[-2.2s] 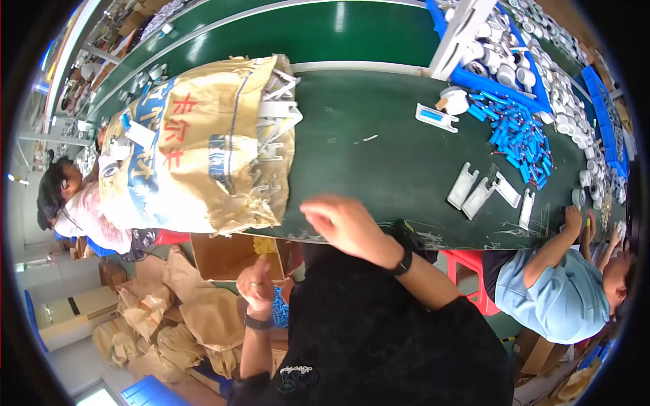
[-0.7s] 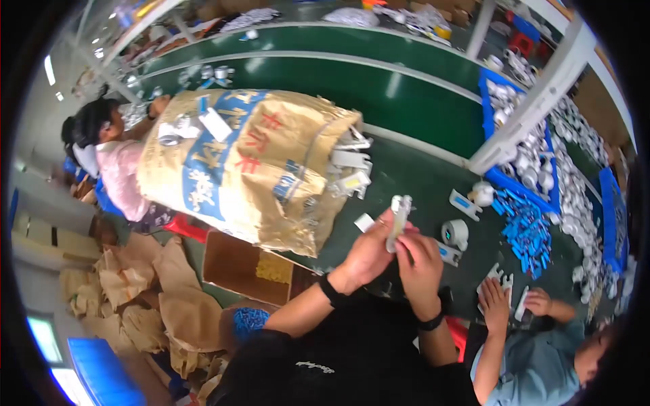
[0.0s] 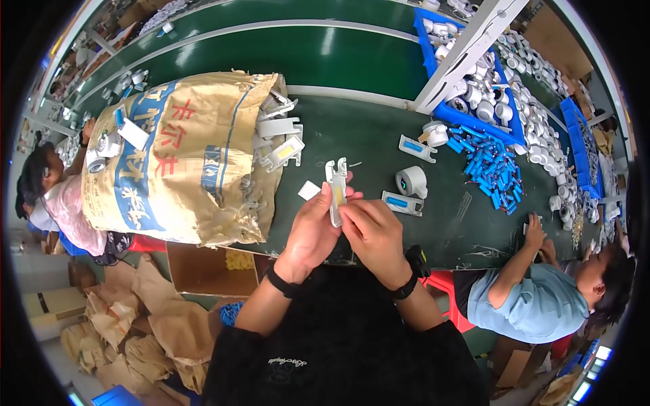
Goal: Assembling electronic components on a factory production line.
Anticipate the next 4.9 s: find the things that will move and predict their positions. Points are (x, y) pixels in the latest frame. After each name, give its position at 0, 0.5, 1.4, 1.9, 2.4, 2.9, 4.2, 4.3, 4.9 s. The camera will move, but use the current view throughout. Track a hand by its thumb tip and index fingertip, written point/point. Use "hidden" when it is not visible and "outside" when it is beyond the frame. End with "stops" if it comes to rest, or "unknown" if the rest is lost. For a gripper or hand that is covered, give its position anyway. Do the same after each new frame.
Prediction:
white plastic LED housing: (336, 190) (345, 194) (446, 220) (495, 227) stops
round white head wired to battery holder: (411, 183) (411, 183) (411, 183) (411, 183) (411, 183) (391, 168) (362, 42) (362, 32) (328, 33)
left hand: (321, 183)/(351, 179) (329, 184)/(362, 190) (440, 210)/(448, 215) (413, 235)/(425, 230) (212, 279)/(194, 266) (256, 269)/(259, 258) (359, 63)/(359, 21) (362, 50)/(357, 15) (335, 42)/(317, 22)
right hand: (346, 216)/(345, 209) (351, 219)/(350, 210) (461, 245)/(465, 241) (409, 246)/(408, 238) (401, 192)/(427, 167) (384, 174)/(401, 160) (373, 80)/(377, 72) (378, 67)/(383, 61) (357, 54)/(360, 48)

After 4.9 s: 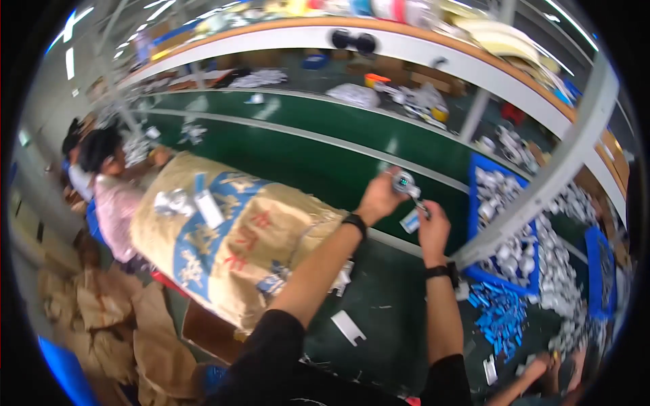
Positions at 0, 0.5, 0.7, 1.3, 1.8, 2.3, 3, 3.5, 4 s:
round white head wired to battery holder: (404, 184) (408, 186) (410, 194) (384, 248) (381, 283) (405, 235) (406, 186) (401, 187) (396, 191)
left hand: (407, 196)/(399, 171) (414, 202)/(406, 174) (413, 214)/(409, 179) (388, 284)/(380, 230) (380, 326)/(381, 273) (407, 269)/(407, 221) (411, 202)/(406, 175) (405, 200)/(401, 177) (399, 203)/(396, 182)
right hand: (421, 210)/(426, 205) (426, 223)/(433, 216) (431, 237)/(440, 228) (406, 306)/(417, 301) (406, 336)/(415, 338) (433, 286)/(440, 290) (429, 217)/(430, 217) (422, 214)/(422, 214) (414, 217)/(415, 216)

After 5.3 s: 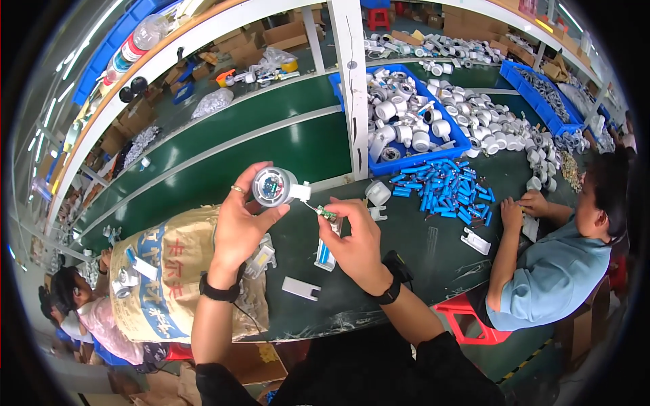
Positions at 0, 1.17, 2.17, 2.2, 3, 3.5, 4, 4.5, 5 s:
round white head wired to battery holder: (273, 187) (300, 206) (300, 209) (300, 209) (383, 183) (520, 173) stops
round white head wired to battery holder: hidden (418, 212) (418, 212) (418, 212) (418, 212) (418, 212) (399, 219) (308, 212) (287, 209)
left hand: (286, 207)/(268, 164) (319, 220)/(305, 187) (317, 222)/(303, 190) (316, 222)/(302, 190) (397, 202)/(384, 168) (387, 240)/(379, 226) (397, 252)/(390, 241) (324, 213)/(320, 205) (302, 207)/(296, 205)
right hand: (322, 221)/(330, 210) (355, 230)/(349, 218) (354, 230)/(347, 222) (354, 230)/(347, 222) (423, 207)/(420, 208) (490, 222)/(498, 216) (413, 224)/(413, 222) (344, 223)/(345, 211) (321, 226)/(320, 215)

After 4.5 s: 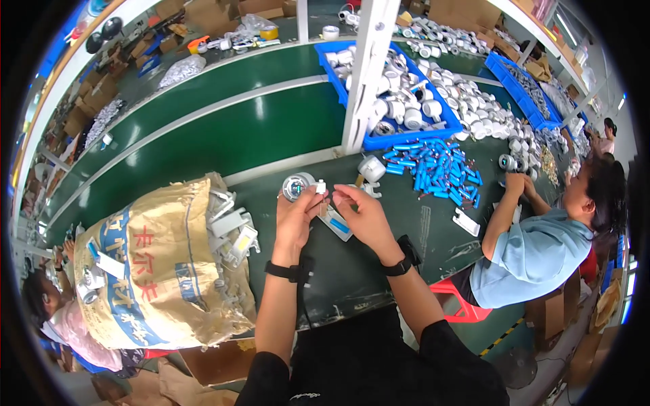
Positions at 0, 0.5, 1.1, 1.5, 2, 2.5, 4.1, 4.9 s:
round white head wired to battery holder: (299, 188) (270, 183) (270, 187) (272, 186) (274, 185) (266, 157) (181, 146) (181, 146)
round white head wired to battery holder: (372, 168) (372, 168) (372, 168) (372, 168) (372, 168) (372, 168) (350, 170) (285, 176)
left hand: (314, 189)/(306, 180) (287, 182)/(278, 179) (295, 190)/(280, 178) (296, 190)/(281, 179) (298, 192)/(273, 173) (289, 164)/(267, 146) (275, 148)/(274, 146) (309, 174)/(283, 167)
right hand: (336, 200)/(336, 187) (307, 203)/(306, 191) (313, 202)/(309, 194) (312, 206)/(309, 196) (312, 208)/(311, 204) (301, 184)/(300, 179) (348, 188)/(356, 160) (317, 206)/(314, 194)

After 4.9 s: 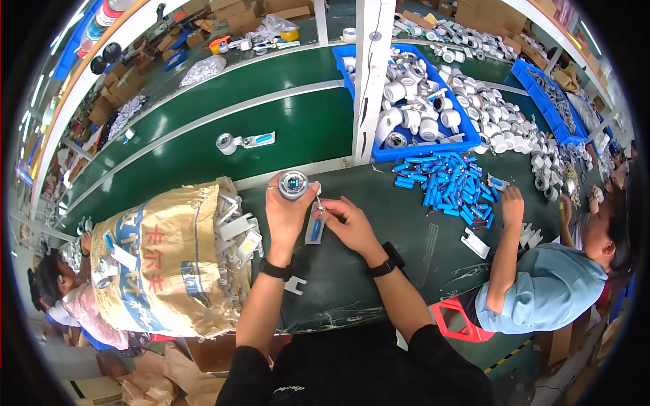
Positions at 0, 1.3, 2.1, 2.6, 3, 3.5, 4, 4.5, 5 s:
white plastic LED housing: (292, 284) (292, 284) (292, 284) (292, 284) (292, 284) (280, 274) (323, 261) (314, 253) (316, 255)
round white head wired to battery holder: (294, 185) (282, 189) (260, 113) (258, 118) (239, 133) stops
left hand: (315, 186)/(291, 176) (307, 190)/(280, 174) (283, 123)/(261, 109) (274, 129)/(255, 119) (259, 123)/(234, 120) (266, 287)/(251, 264) (332, 270)/(331, 255) (297, 246)/(331, 247) (299, 246)/(333, 251)
right hand: (323, 217)/(321, 204) (326, 212)/(322, 205) (292, 135)/(293, 131) (282, 141)/(281, 135) (277, 144)/(274, 130) (285, 282)/(285, 264) (345, 254)/(334, 246) (328, 272)/(324, 266) (327, 273)/(322, 268)

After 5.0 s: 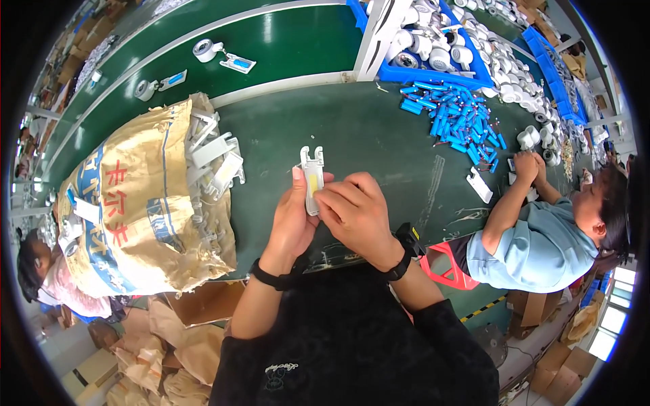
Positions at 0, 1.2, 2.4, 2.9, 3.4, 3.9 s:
white plastic LED housing: (313, 180) (339, 183) (450, 181) stops
white plastic LED housing: (225, 173) (225, 173) (225, 173) (207, 190) (247, 205) (291, 197)
left hand: (291, 169)/(330, 176) (323, 165)/(351, 185) (333, 245)/(336, 226) (220, 302)/(205, 300) (252, 227)/(239, 192) (273, 194)/(289, 168)
right hand: (325, 202)/(320, 196) (347, 206)/(344, 201) (353, 230)/(346, 225) (229, 182)/(215, 175) (269, 230)/(258, 214) (307, 219)/(300, 212)

